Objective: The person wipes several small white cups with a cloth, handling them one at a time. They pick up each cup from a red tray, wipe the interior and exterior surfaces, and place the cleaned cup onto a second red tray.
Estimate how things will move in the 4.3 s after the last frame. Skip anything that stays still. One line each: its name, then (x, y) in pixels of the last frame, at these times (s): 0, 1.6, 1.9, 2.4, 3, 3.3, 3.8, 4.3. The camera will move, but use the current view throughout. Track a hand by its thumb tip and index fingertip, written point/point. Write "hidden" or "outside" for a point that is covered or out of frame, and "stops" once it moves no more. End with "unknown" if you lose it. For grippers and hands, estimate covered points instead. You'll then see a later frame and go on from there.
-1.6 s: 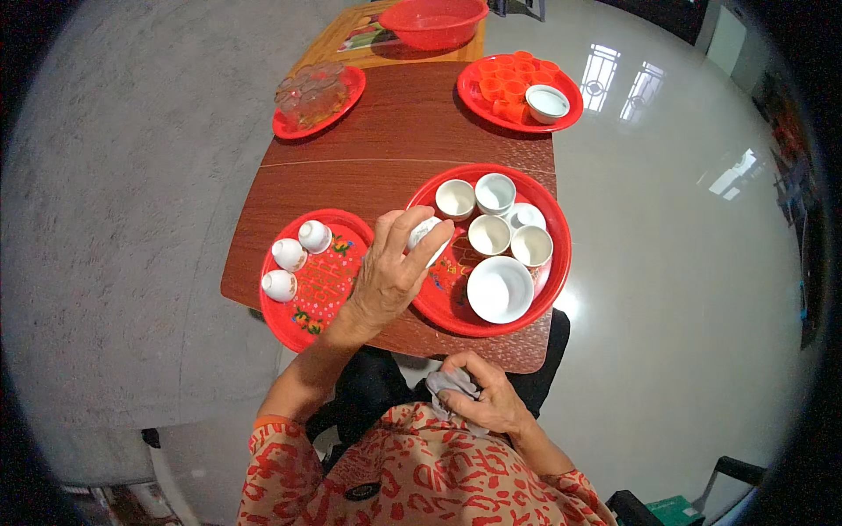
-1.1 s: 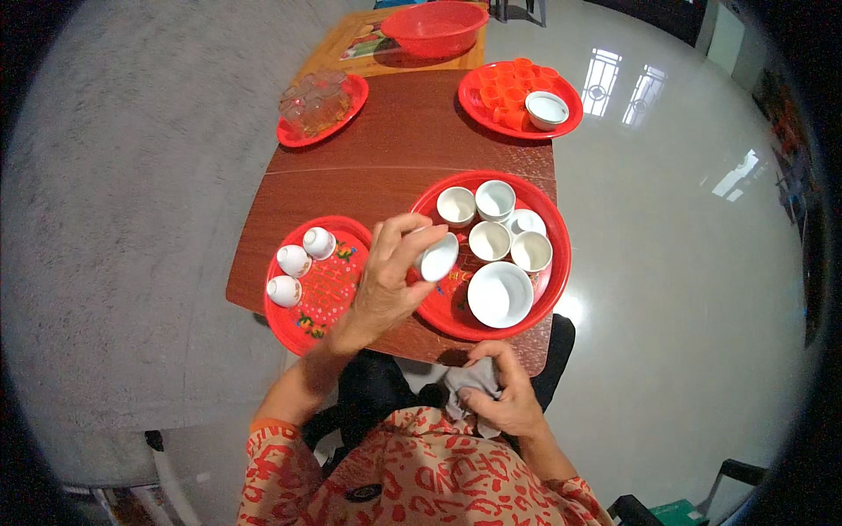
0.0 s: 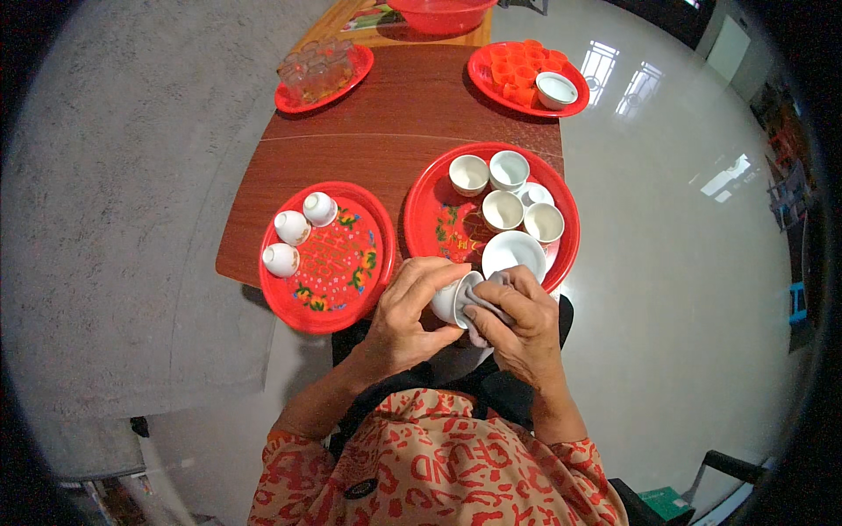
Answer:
small white cup: (455, 300) (457, 307) (459, 302) (463, 314) (460, 303) (461, 306) (464, 312) (464, 318)
left hand: (459, 322)/(467, 270) (455, 325)/(472, 278) (464, 335)/(467, 272) (472, 355)/(480, 285) (474, 334)/(471, 270) (475, 338)/(473, 270) (478, 346)/(482, 278) (469, 347)/(483, 287)
right hand: (474, 312)/(479, 293) (468, 328)/(469, 312) (487, 340)/(482, 323) (480, 323)/(478, 300) (482, 320)/(489, 288) (474, 343)/(473, 309) (492, 333)/(487, 307) (485, 342)/(476, 323)

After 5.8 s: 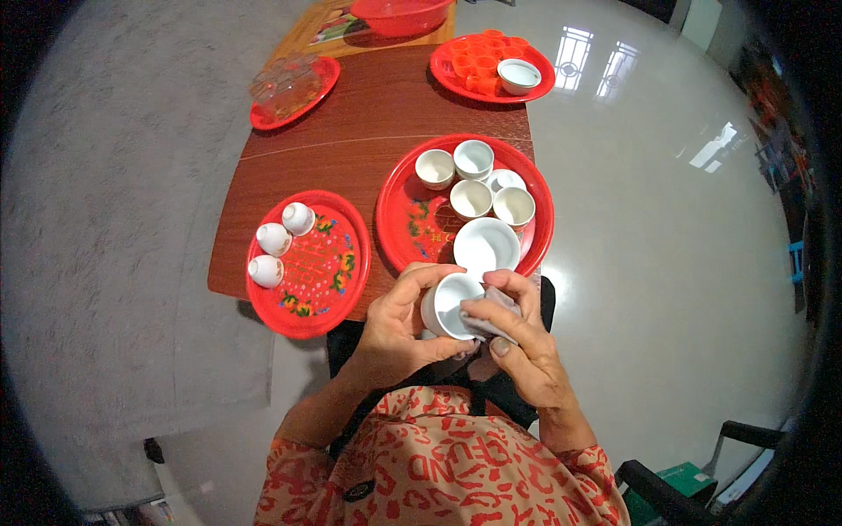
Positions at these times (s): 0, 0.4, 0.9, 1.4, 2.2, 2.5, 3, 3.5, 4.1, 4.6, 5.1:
small white cup: (451, 306) (457, 322) (450, 323) (448, 296) (446, 300) (444, 292) (438, 302) (440, 303) (440, 296) (445, 294) (444, 307)
grey cloth: (492, 317) (499, 324) (494, 320) (489, 308) (477, 296) (454, 317) (469, 308) (473, 321) (465, 315) (450, 323) (471, 310)
left hand: (472, 347)/(463, 275) (473, 361)/(472, 289) (466, 357)/(461, 285) (461, 324)/(445, 268) (448, 327)/(458, 306) (445, 331)/(451, 311) (434, 327)/(440, 322) (430, 328)/(447, 311) (435, 323)/(444, 322) (436, 327)/(446, 313) (444, 341)/(452, 326)
right hand: (489, 345)/(473, 307) (484, 336)/(490, 296) (474, 327)/(494, 300) (499, 288)/(504, 275) (471, 286)/(477, 269) (439, 327)/(450, 303) (452, 308)/(455, 285) (458, 328)/(470, 299) (450, 324)/(457, 298) (437, 341)/(436, 318) (452, 310)/(458, 291)

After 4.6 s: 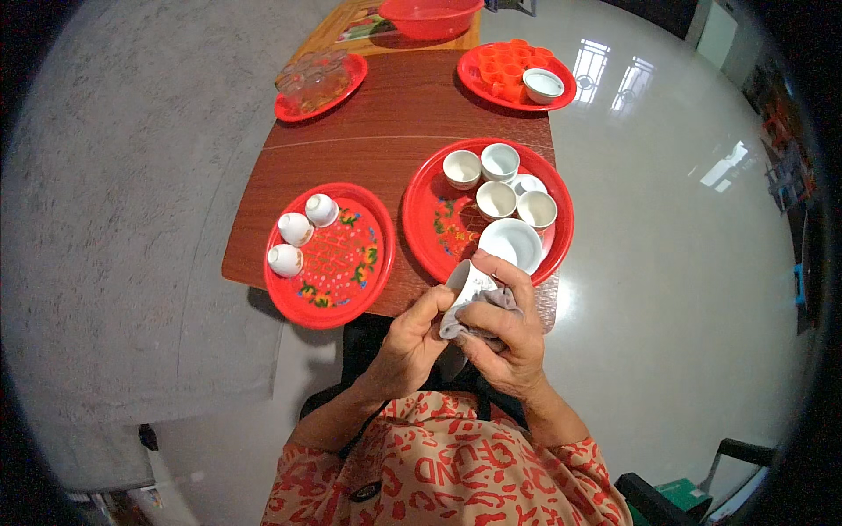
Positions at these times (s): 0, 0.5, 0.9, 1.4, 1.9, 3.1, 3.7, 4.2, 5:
small white cup: (471, 288) (468, 302) (460, 285) (461, 284) (469, 288) (471, 305) (470, 314) (467, 289) (473, 296)
grey cloth: (476, 316) (497, 304) (546, 265) (492, 303) (494, 307) (491, 320) (491, 288) (488, 323) (497, 323)
left hand: (460, 320)/(471, 307) (467, 335)/(475, 321) (447, 308)/(461, 296) (445, 306)/(463, 291) (457, 322)/(469, 300) (466, 345)/(475, 328) (466, 337)/(475, 322) (458, 319)/(469, 294) (466, 332)/(471, 304)
right hand: (462, 334)/(463, 310) (478, 303)/(485, 285) (529, 256)/(538, 243) (479, 322)/(481, 307) (481, 328)/(485, 312) (477, 336)/(476, 323) (488, 305)/(488, 289) (469, 337)/(471, 326) (471, 337)/(474, 320)

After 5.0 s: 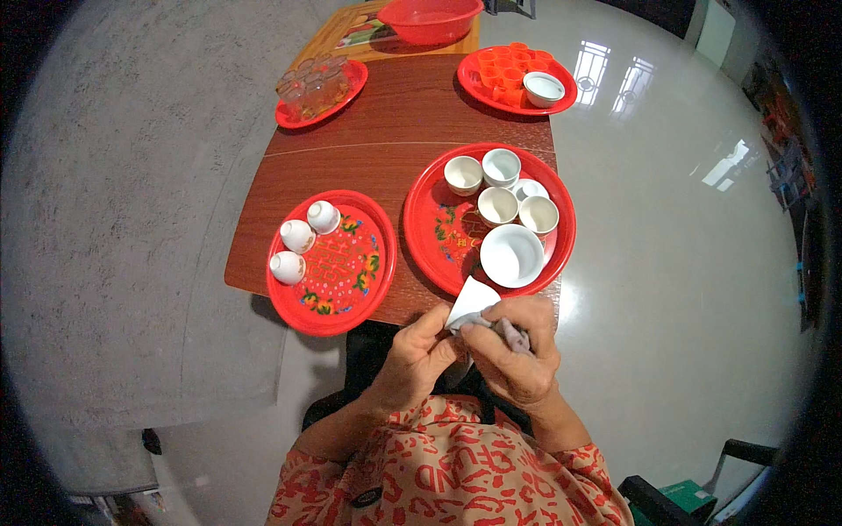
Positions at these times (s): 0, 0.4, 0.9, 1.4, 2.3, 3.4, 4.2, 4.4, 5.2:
small white cup: (474, 302) (474, 319) (469, 305) (481, 329) (468, 313) (469, 286) (476, 305) (480, 329) (442, 261)
grey cloth: (497, 330) (508, 295) (490, 325) (510, 298) (510, 307) (499, 321) (500, 313) (502, 298) (474, 320)
left hand: (467, 338)/(472, 311) (470, 343)/(474, 321) (464, 343)/(468, 323) (471, 360)/(478, 333) (455, 335)/(476, 299) (460, 307)/(471, 276) (471, 334)/(479, 313) (476, 351)/(484, 330) (435, 283)/(447, 251)
right hand: (471, 344)/(473, 328) (490, 310)/(488, 292) (466, 342)/(467, 325) (514, 306)/(499, 291) (498, 334)/(498, 313) (484, 334)/(491, 318) (487, 332)/(486, 313) (499, 312)/(496, 295) (469, 334)/(477, 291)

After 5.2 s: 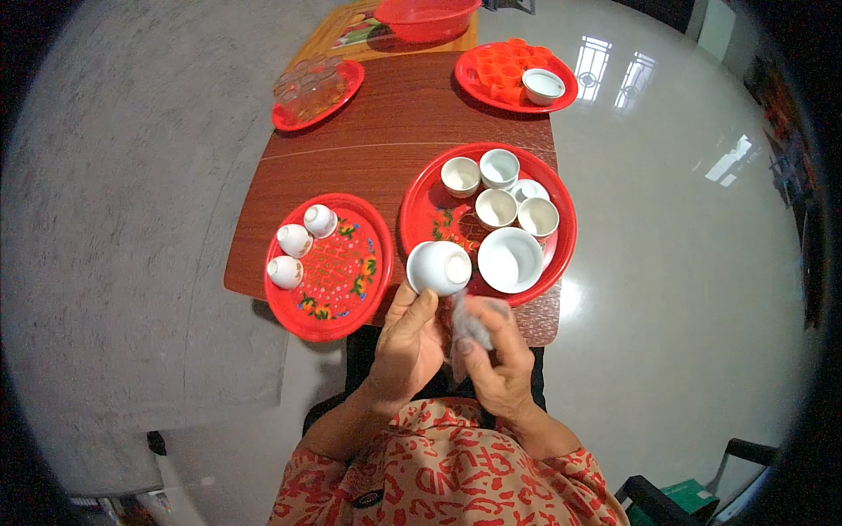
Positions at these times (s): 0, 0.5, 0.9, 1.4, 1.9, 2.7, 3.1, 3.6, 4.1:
small white cup: (438, 268) (457, 286) (461, 282) (459, 280) (460, 289) (460, 284) (469, 308) (477, 332) (477, 317)
grey cloth: (471, 327) (493, 300) (480, 315) (505, 284) (505, 304) (486, 318) (490, 312) (503, 326) (517, 305)
left hand: (431, 291)/(443, 258) (444, 299)/(464, 273) (437, 292)/(471, 274) (423, 291)/(461, 274) (429, 295)/(461, 280) (449, 307)/(464, 282) (467, 339)/(471, 319) (469, 358)/(477, 324) (473, 346)/(485, 322)
right hand: (466, 342)/(474, 298) (482, 323)/(480, 301) (460, 322)/(459, 320) (487, 299)/(496, 267) (483, 318)/(485, 293) (476, 333)/(468, 313) (486, 332)/(476, 304) (506, 318)/(485, 300) (509, 316)/(506, 287)

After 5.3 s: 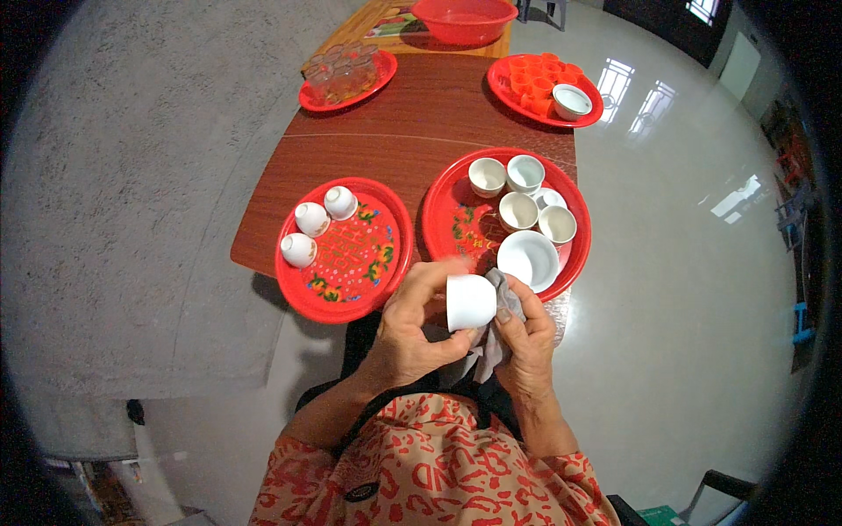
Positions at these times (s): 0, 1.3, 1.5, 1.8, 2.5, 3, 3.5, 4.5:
small white cup: (471, 301) (466, 326) (453, 323) (421, 323) (337, 265) (367, 218) (368, 210) (368, 210)
grey cloth: (497, 325) (501, 319) (489, 319) (469, 330) (427, 297) (403, 278) (402, 271) (472, 347)
left hand: (475, 331)/(462, 260) (481, 362)/(466, 297) (471, 352)/(451, 298) (440, 354)/(423, 302) (363, 279)/(330, 248) (387, 233)/(359, 217) (377, 239)/(360, 225) (464, 277)/(461, 247)
right hand: (501, 306)/(501, 274) (502, 318)/(487, 294) (487, 323)/(478, 294) (464, 335)/(462, 321) (376, 338)/(376, 262) (376, 255)/(393, 224) (375, 248)/(398, 218) (459, 355)/(451, 330)

